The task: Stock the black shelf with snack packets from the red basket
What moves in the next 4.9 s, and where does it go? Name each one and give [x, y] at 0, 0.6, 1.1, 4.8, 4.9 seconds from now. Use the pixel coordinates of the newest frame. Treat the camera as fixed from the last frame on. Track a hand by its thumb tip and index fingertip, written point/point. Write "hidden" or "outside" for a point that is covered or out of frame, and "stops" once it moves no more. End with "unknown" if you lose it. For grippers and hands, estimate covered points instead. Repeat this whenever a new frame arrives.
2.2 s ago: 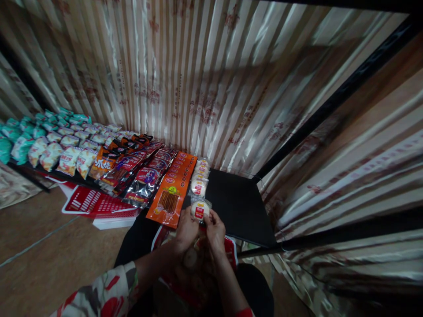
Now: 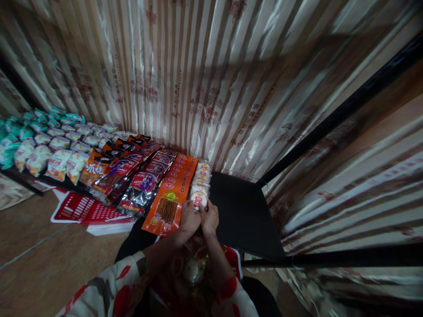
left hand: [196, 212]/[196, 203] [197, 215]/[199, 205] [198, 221]/[201, 211] [185, 263]/[187, 245] [186, 263]/[186, 244]
right hand: [202, 204]/[207, 200] [202, 204]/[206, 200] [207, 209]/[211, 204] [198, 266]/[197, 265] [198, 264]/[198, 263]

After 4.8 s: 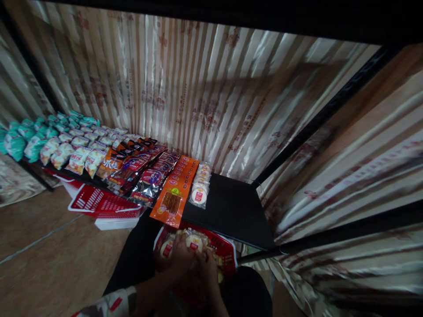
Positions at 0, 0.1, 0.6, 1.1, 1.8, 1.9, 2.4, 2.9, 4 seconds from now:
round rice cracker packet with red label: [194, 244] [195, 243] [199, 233] [198, 218] [198, 207] [198, 206] [198, 202] stops
left hand: [187, 249]/[188, 235] [188, 248]/[188, 233] [194, 242]/[191, 225] [196, 226]/[191, 210] [195, 219]/[193, 204] [195, 221]/[194, 205] [196, 223]/[197, 207] [197, 222]/[198, 206] [176, 198]/[177, 192]
right hand: [198, 250]/[198, 250] [199, 247]/[198, 248] [204, 238]/[204, 235] [204, 222]/[203, 221] [204, 209]/[203, 209] [204, 208]/[204, 208] [204, 204]/[204, 205] [204, 204]/[206, 204] [180, 191]/[184, 185]

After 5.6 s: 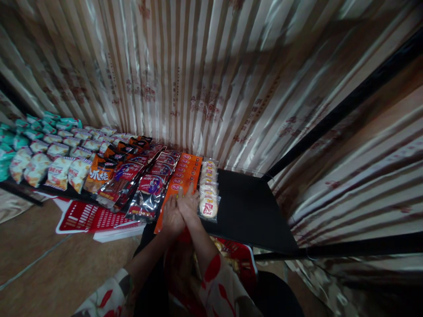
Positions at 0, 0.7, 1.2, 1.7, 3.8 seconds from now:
left hand: [185, 209]/[181, 196] [184, 210]/[180, 197] [183, 209]/[181, 195] [203, 220]/[207, 208] [221, 223]/[221, 214]
right hand: [181, 188]/[189, 182] [185, 189]/[193, 184] [182, 194]/[187, 184] [227, 198]/[228, 191] [231, 176]/[224, 173]

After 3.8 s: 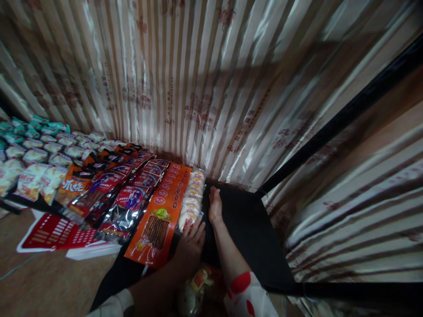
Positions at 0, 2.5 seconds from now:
left hand: [205, 245]/[207, 233] [179, 305]/[186, 299]
right hand: [219, 190]/[213, 186] [188, 298]/[185, 290]

